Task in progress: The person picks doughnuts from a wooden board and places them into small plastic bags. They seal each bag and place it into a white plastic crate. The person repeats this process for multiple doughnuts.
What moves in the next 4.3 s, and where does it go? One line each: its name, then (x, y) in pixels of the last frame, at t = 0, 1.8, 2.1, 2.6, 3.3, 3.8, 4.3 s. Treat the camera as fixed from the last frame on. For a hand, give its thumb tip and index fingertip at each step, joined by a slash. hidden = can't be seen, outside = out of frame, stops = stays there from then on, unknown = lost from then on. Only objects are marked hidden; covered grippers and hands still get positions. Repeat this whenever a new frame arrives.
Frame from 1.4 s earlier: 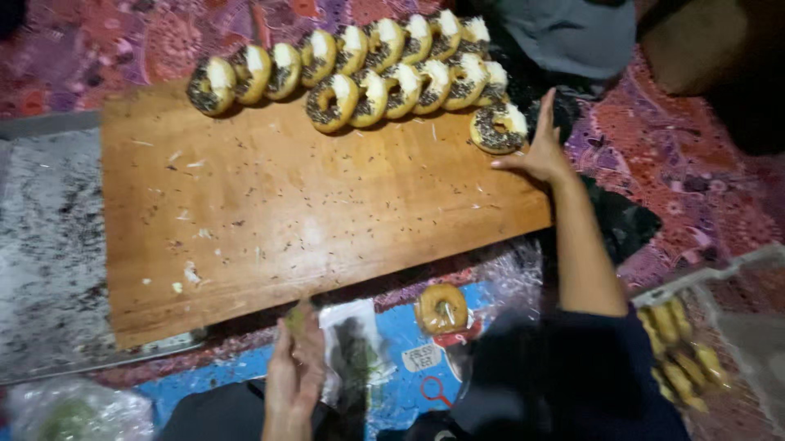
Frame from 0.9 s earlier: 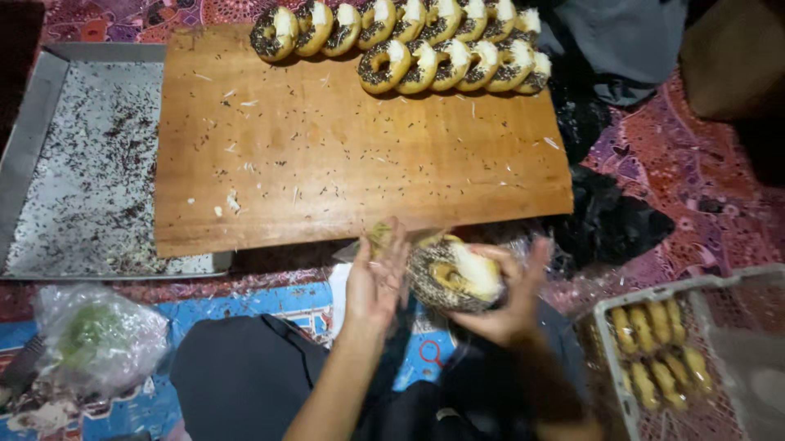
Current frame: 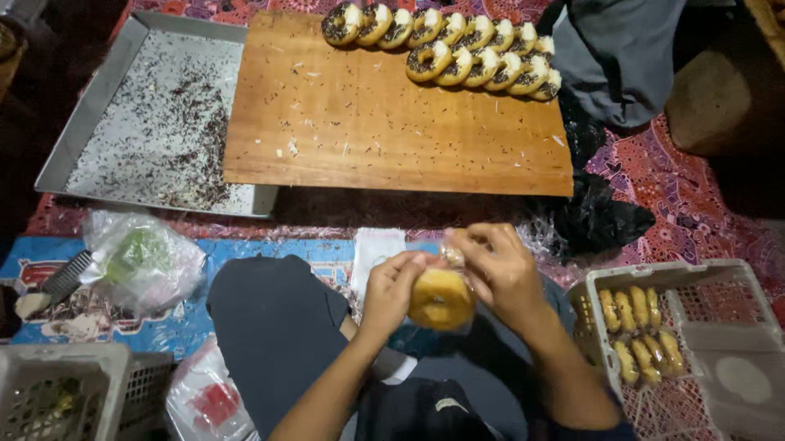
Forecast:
wrapped doughnut: hidden hidden (552, 315) (652, 392) hidden hidden hidden
chocolate and cheese doughnut: (440, 299) (451, 244) (544, 337) (660, 398) hidden hidden hidden
chocolate and cheese doughnut: (342, 25) (342, 25) (342, 25) (342, 25) (342, 25) (342, 25) (376, 167)
small clear bag with green logo: (440, 294) (451, 244) (544, 337) (660, 398) hidden hidden hidden
small clear bag with green logo: hidden hidden hidden hidden (391, 288) (231, 206) (301, 178)
left hand: (428, 269)/(438, 266) (433, 262)/(436, 252) (487, 321)/(490, 293) (421, 298)/(418, 280) (377, 296)/(384, 257) (215, 200)/(237, 192) (275, 174)/(299, 160)
right hand: (455, 265)/(448, 246) (458, 247)/(450, 241) (562, 341)/(568, 292) (657, 404)/(667, 376) (382, 289)/(392, 295) (338, 65)/outside (377, 190)/(409, 110)

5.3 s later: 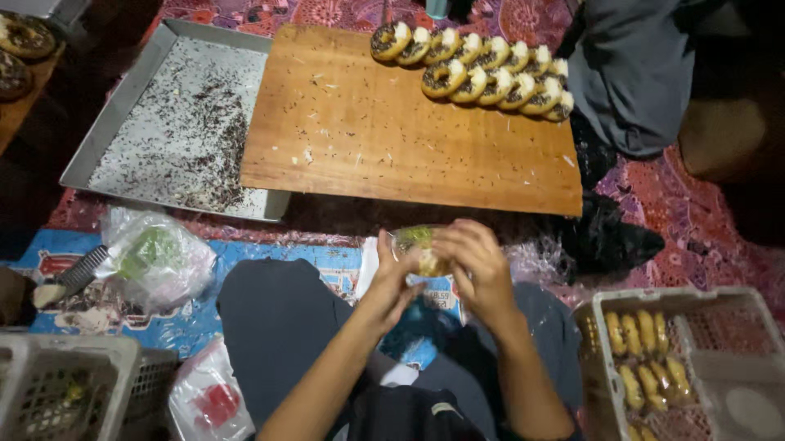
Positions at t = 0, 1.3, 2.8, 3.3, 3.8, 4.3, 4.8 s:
chocolate and cheese doughnut: (424, 256) (290, 287) (446, 258) stops
chocolate and cheese doughnut: (443, 78) (443, 78) (443, 78) (427, 189) (393, 223) (432, 306) (424, 356)
small clear bag with green logo: (420, 247) (289, 288) (445, 256) stops
small clear bag with green logo: hidden hidden (304, 227) (356, 204) (393, 218) (432, 302) (425, 356)
left hand: (411, 251)/(406, 236) (272, 311)/(268, 311) (292, 217)/(312, 214) (333, 199)/(359, 194) (399, 226)/(394, 216) (411, 275)/(426, 272) (413, 316)/(423, 312)
right hand: (447, 260)/(452, 238) (332, 291)/(331, 291) (425, 127)/(452, 58) (425, 223)/(472, 140) (404, 262)/(479, 200) (455, 282)/(447, 261) (446, 337)/(442, 315)

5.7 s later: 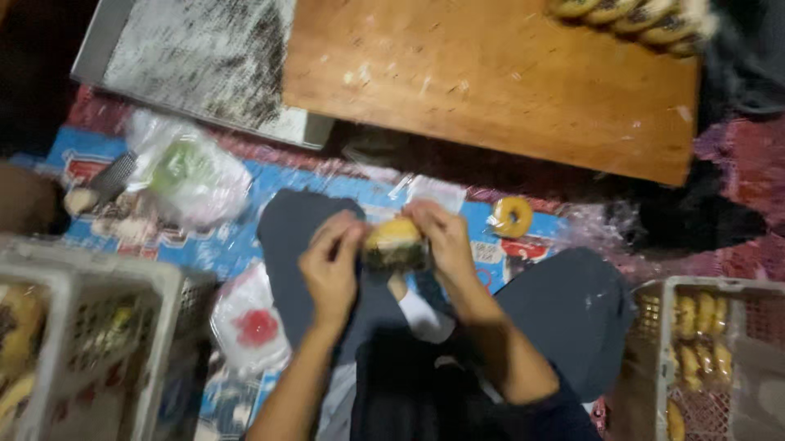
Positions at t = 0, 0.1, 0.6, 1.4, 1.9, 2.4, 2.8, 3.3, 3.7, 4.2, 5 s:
chocolate and cheese doughnut: (395, 245) (359, 228) (416, 224) (536, 211) stops
chocolate and cheese doughnut: outside outside outside outside outside outside (580, 15) (521, 185) (523, 213) (533, 317) (356, 239)
small clear bag with green logo: (395, 245) (359, 228) (416, 224) (536, 211) stops
small clear bag with green logo: hidden hidden hidden (431, 223) (452, 247) (387, 126) (441, 112) (477, 162) (518, 203) (536, 305) (355, 238)
left hand: (357, 247)/(363, 242) (331, 255)/(329, 252) (365, 254)/(357, 239) (402, 202)/(409, 200) (450, 187)/(456, 190) (376, 109)/(400, 111) (418, 99)/(442, 97) (494, 168)/(483, 148) (504, 217)/(492, 186) (520, 300)/(528, 297) (334, 269)/(329, 266)
right hand: (418, 225)/(404, 228) (395, 238)/(391, 237) (439, 227)/(438, 223) (417, 211)/(416, 201) (524, 239)/(484, 239) (559, 33)/outside (556, 77)/outside (512, 224)/(633, 154) (563, 234)/(587, 208) (608, 254)/(618, 245) (389, 253)/(389, 248)

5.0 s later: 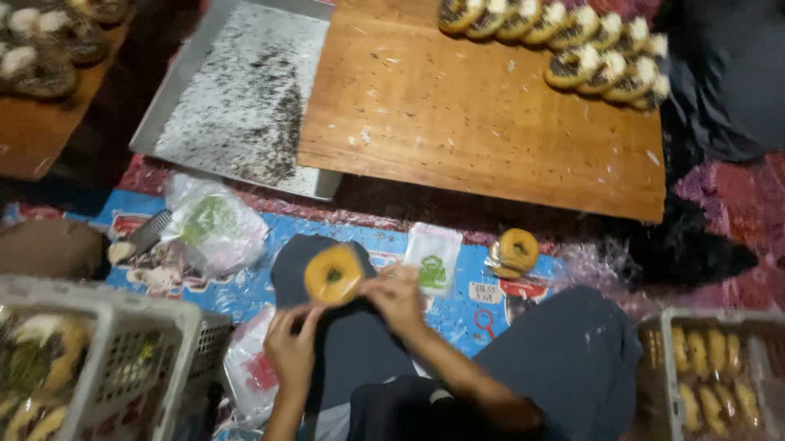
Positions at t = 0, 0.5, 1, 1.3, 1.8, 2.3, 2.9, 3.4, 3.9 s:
chocolate and cheese doughnut: (509, 265) (537, 271) (570, 279) outside hidden hidden hidden hidden hidden
chocolate and cheese doughnut: (518, 249) (548, 270) (584, 295) outside hidden hidden hidden hidden hidden
chocolate and cheese doughnut: (334, 276) (477, 229) (583, 318) outside hidden hidden hidden hidden hidden
chocolate and cheese doughnut: (459, 12) (459, 12) (459, 12) (459, 12) (459, 12) (459, 12) (459, 12) (435, 156) (437, 206)
small clear bag with green logo: hidden hidden (576, 278) outside hidden hidden hidden hidden hidden
small clear bag with green logo: (518, 249) (548, 270) (584, 295) outside hidden hidden hidden hidden hidden
small clear bag with green logo: (334, 276) (478, 228) (592, 316) outside hidden hidden hidden hidden hidden
small clear bag with green logo: hidden hidden hidden hidden hidden (412, 271) (303, 210) (356, 167) (428, 199)
left hand: (316, 307)/(311, 305) (456, 238)/(452, 233) (551, 324)/(556, 296) (556, 344)/(572, 316) (405, 275)/(399, 255) (397, 272)/(388, 221) (287, 186)/(307, 184) (338, 151)/(354, 138) (439, 198)/(445, 194)
right hand: (367, 285)/(366, 281) (488, 235)/(492, 234) (605, 336)/(624, 291) outside (661, 379)/(668, 355) (402, 261)/(407, 254) (412, 40)/outside (425, 170)/(485, 75) (460, 244)/(534, 180)

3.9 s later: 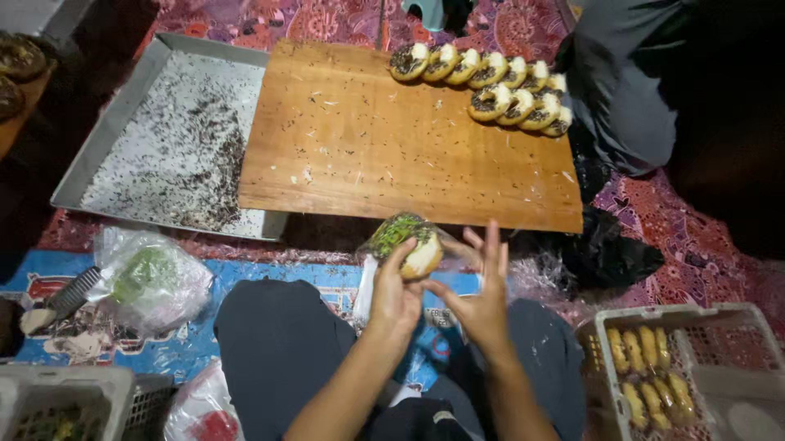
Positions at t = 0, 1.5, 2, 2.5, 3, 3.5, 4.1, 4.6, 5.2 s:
chocolate and cheese doughnut: (410, 247) (290, 331) (448, 286) (463, 289) stops
chocolate and cheese doughnut: (489, 102) (489, 102) (489, 102) (489, 102) (489, 102) (458, 245) (431, 281) (453, 403) (375, 362)
small clear bag with green logo: (402, 240) (290, 331) (448, 286) (463, 287) stops
small clear bag with green logo: hidden hidden hidden (398, 317) (346, 243) (386, 220) (429, 273) (456, 393) (376, 366)
left hand: (411, 240)/(417, 236) (261, 357)/(260, 356) (379, 331)/(367, 294) (384, 312)/(367, 268) (323, 236)/(343, 232) (365, 216)/(389, 206) (423, 282)/(405, 260) (438, 375)/(445, 374) (345, 332)/(358, 328)
right hand: (430, 283)/(493, 224) (324, 333)/(326, 331) (447, 291)/(459, 282) (388, 305)/(395, 304) (485, 142)/(517, 78) (448, 257)/(528, 197) (454, 302)/(482, 280) (484, 358)/(483, 336) (391, 319)/(379, 321)

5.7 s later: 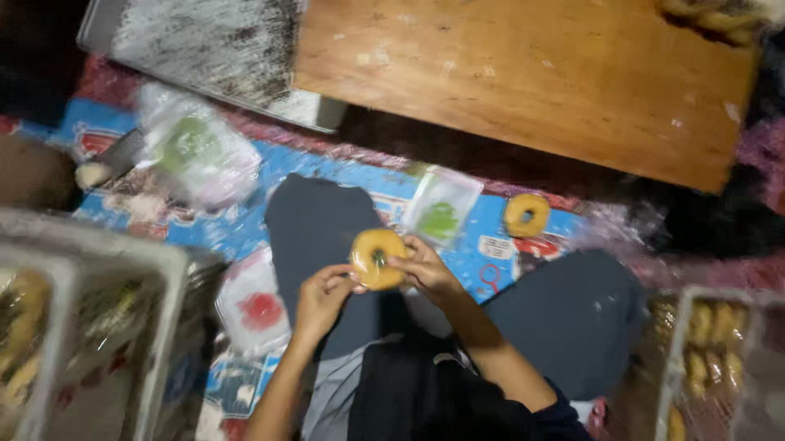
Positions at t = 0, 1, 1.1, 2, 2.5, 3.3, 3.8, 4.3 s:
chocolate and cheese doughnut: (378, 258) (535, 206) stops
chocolate and cheese doughnut: outside outside outside outside (588, 146) (530, 241) (530, 325) (454, 286)
small clear bag with green logo: (378, 258) (535, 206) stops
small clear bag with green logo: hidden (446, 254) (448, 257) (444, 132) (473, 111) (526, 235) (534, 318) (452, 287)
left hand: (355, 275)/(353, 267) (413, 208)/(424, 200) (424, 207)/(438, 211) (428, 118)/(450, 119) (450, 100)/(479, 100) (526, 236)/(496, 180) (518, 319)/(535, 315) (427, 254)/(435, 251)
right hand: (405, 256)/(407, 241) (452, 233)/(453, 220) (462, 245)/(477, 221) (618, 34)/outside (571, 170)/(688, 81) (568, 220)/(569, 210) (664, 228)/(669, 204) (485, 240)/(467, 236)

